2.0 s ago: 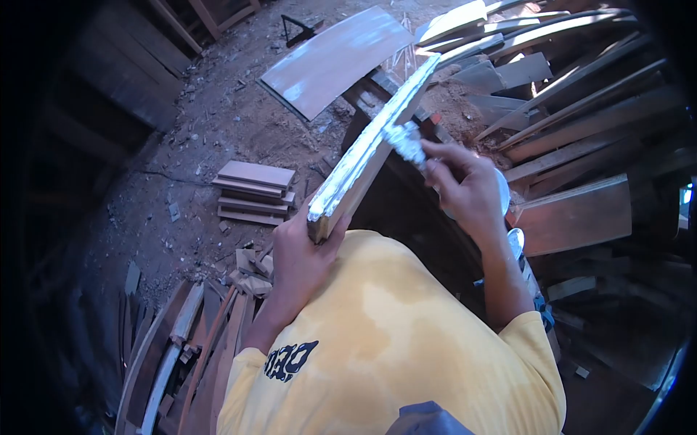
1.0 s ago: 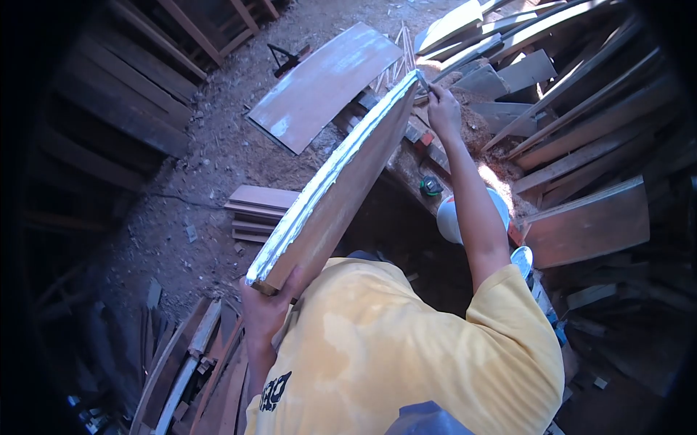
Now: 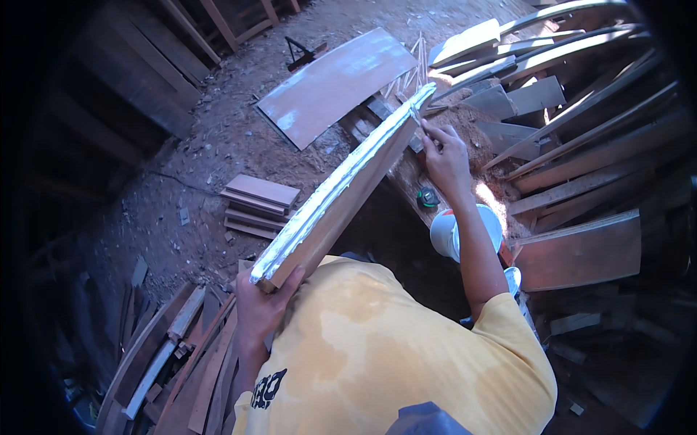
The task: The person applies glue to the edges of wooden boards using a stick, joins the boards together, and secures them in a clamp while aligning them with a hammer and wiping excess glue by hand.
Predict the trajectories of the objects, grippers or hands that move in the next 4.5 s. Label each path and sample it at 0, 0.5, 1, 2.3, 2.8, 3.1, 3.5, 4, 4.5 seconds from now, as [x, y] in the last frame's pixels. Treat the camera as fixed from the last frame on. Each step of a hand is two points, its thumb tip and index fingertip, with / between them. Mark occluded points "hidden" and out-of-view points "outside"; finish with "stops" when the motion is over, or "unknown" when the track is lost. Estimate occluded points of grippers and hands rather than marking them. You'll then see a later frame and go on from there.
wooden board with glued edge: [344, 196] [350, 189] [356, 179] [372, 214] [370, 213] [373, 210] [374, 212] [373, 211] [366, 210]
glue spreading stick: [419, 120] [403, 131] [499, 270] [501, 231] [498, 231] [496, 245] [476, 238] [470, 225] [390, 343]
white plastic glue bucket: [455, 234] [455, 234] [455, 234] [455, 234] [455, 234] [455, 234] [455, 234] [455, 234] [503, 265]
round white bucket lid: [512, 281] [512, 281] [512, 289] [482, 236] stops
left hand: [300, 269]/[289, 255] [292, 269]/[275, 247] [276, 250]/[250, 225] [325, 282]/[302, 262] [321, 280]/[298, 259] [322, 281]/[299, 259] [325, 281]/[300, 261] [326, 282]/[299, 260] [316, 277]/[292, 258]
right hand: [429, 136]/[426, 120] [436, 164]/[440, 148] [498, 279]/[504, 281] [501, 250]/[501, 251] [500, 250]/[500, 252] [498, 254]/[494, 251] [494, 266]/[500, 257] [503, 248]/[509, 245] [487, 266]/[495, 264]

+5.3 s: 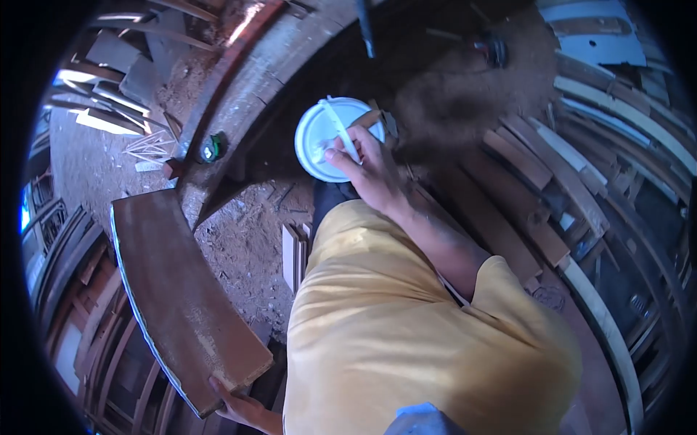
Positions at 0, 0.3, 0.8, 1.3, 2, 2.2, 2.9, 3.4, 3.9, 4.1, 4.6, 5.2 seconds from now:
wooden board with glued edge: [180, 299] [179, 302] [187, 300] [176, 322] [204, 303] [203, 305] hidden [139, 301] [165, 223] [169, 213] [173, 207] [171, 214]
white plastic glue bucket: [339, 139] [413, 148] [432, 157] hidden hidden hidden hidden hidden hidden hidden hidden hidden
left hand: [214, 379]/[204, 381] [218, 380]/[207, 386] [227, 376]/[215, 380] [227, 377]/[223, 371] [222, 379]/[218, 372] [230, 378]/[224, 369] [168, 378]/[159, 351] [176, 391]/[164, 358] [215, 271]/[215, 253] [216, 257]/[215, 244] [219, 249]/[219, 239] [216, 257]/[224, 251]
right hand: [330, 153]/[340, 147] [406, 156]/[415, 149] [430, 165]/[431, 162] [284, 193]/[278, 184] [176, 256]/[186, 257] [170, 270]/[179, 260] unknown

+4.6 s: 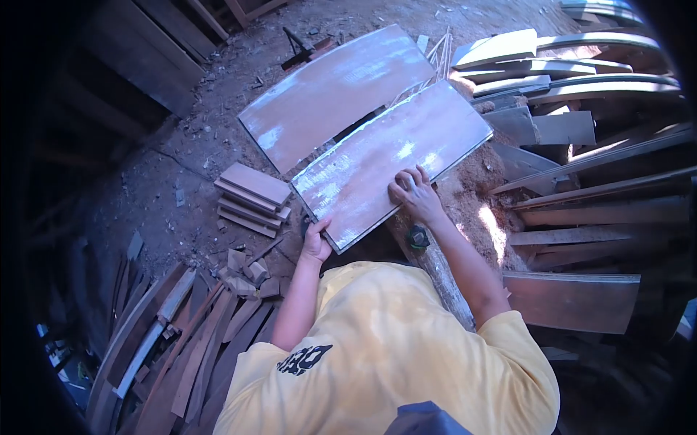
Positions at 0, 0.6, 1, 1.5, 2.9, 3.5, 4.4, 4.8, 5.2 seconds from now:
left hand: [328, 218]/[333, 206] [321, 216]/[319, 208] [274, 181]/[271, 185] [255, 127]/[262, 133] [313, 190]/[311, 188] stops
right hand: [402, 196]/[391, 183] [408, 121]/[424, 104] [425, 54]/[441, 55] [402, 47]/[414, 43] [453, 94]/[463, 105] stops

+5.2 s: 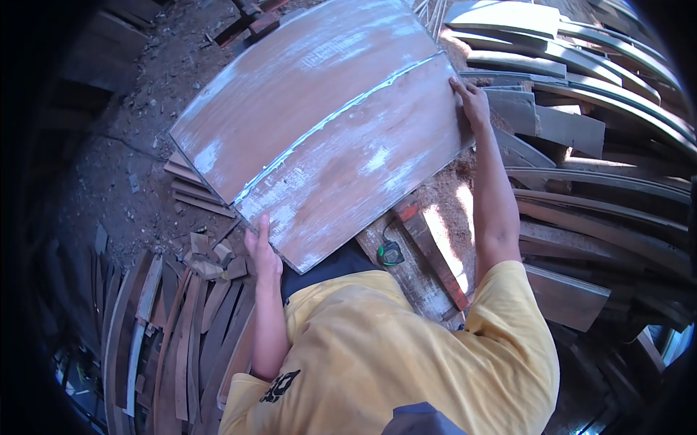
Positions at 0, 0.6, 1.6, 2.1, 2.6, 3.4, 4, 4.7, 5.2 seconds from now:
wooden board with glued edge: [354, 163] [354, 165] [371, 173] [363, 163] stops
red bar clamp with screw crank: [251, 21] [251, 21] [251, 21] [251, 21] [251, 21] [251, 21] [251, 21] outside outside
left hand: [264, 217]/[260, 206] [263, 220]/[259, 209] [214, 229]/[233, 219] [224, 214]/[196, 207] [210, 121]/[191, 98] [149, 131]/[154, 116] outside/[221, 12] outside [178, 15]/[186, 13]
right hand: [452, 80]/[456, 89] [451, 78]/[455, 91] [457, 81]/[459, 83] [417, 172]/[454, 158] [404, 221]/[430, 220] [369, 245]/[389, 247] [415, 205]/[416, 219] [414, 214]/[415, 224] [414, 207]/[413, 221]

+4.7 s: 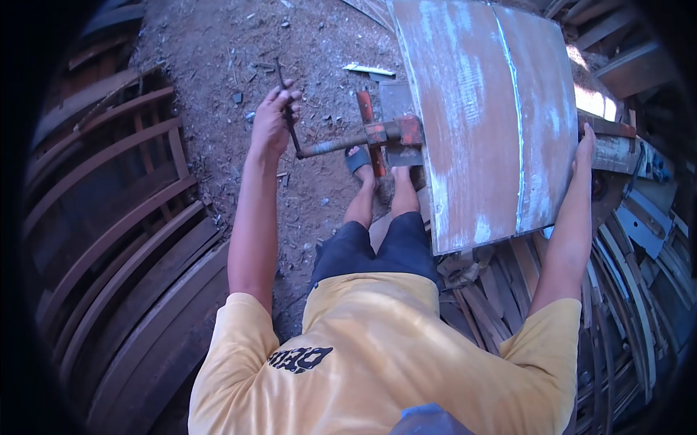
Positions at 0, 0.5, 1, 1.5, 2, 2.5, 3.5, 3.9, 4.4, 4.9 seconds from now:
red bar clamp with screw crank: [370, 136] [371, 135] [366, 137] [385, 130] [363, 140] [388, 120] [351, 149] [351, 145] [357, 138] [444, 157]
left hand: [281, 90]/[293, 88] [320, 216]/[315, 206] [294, 105]/[308, 114] [294, 208]/[320, 236] [313, 149]/[329, 151] [231, 132]/[271, 167] [320, 133]/[322, 139] [314, 95]/[300, 89] [293, 74]/[276, 55] [481, 269]/[488, 257]
right hand: [586, 123]/[585, 123] [585, 121]/[585, 124] [561, 122]/[589, 127] [557, 122]/[589, 126] [557, 122]/[588, 125] [557, 121]/[588, 124] [556, 122]/[590, 130] [556, 123]/[590, 133] [575, 126]/[593, 131] [583, 239]/[596, 249]

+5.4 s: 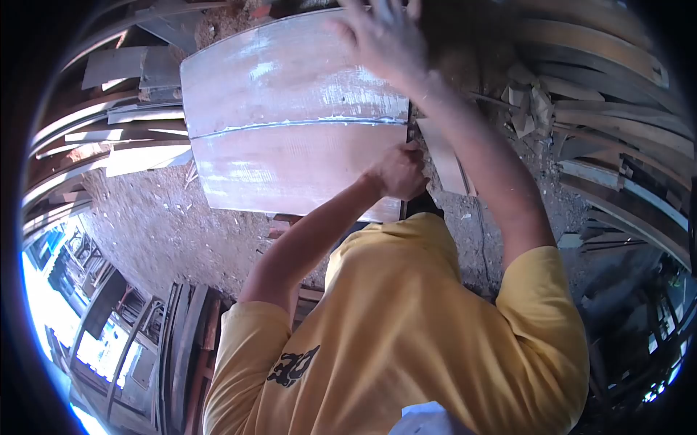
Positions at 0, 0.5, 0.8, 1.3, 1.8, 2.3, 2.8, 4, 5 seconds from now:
red bar clamp with screw crank: [281, 226] [281, 226] [281, 226] [309, 227] [278, 249] [290, 240] [304, 236] [316, 220] [249, 220]
left hand: [426, 182]/[407, 177] [422, 181]/[411, 179] [281, 228]/[270, 226] [248, 254]/[259, 245] [260, 325]/[274, 319] [282, 302]/[288, 288] [313, 307]/[311, 301] [327, 247]/[329, 245] [278, 116]/[252, 170]
right hand: [332, 21]/outside [346, 18]/[368, 3] [284, 64]/[279, 37] [235, 86]/[221, 78] [238, 86]/[223, 78] [234, 74]/[219, 64] [222, 85]/[200, 78] [234, 76]/[208, 67] unknown

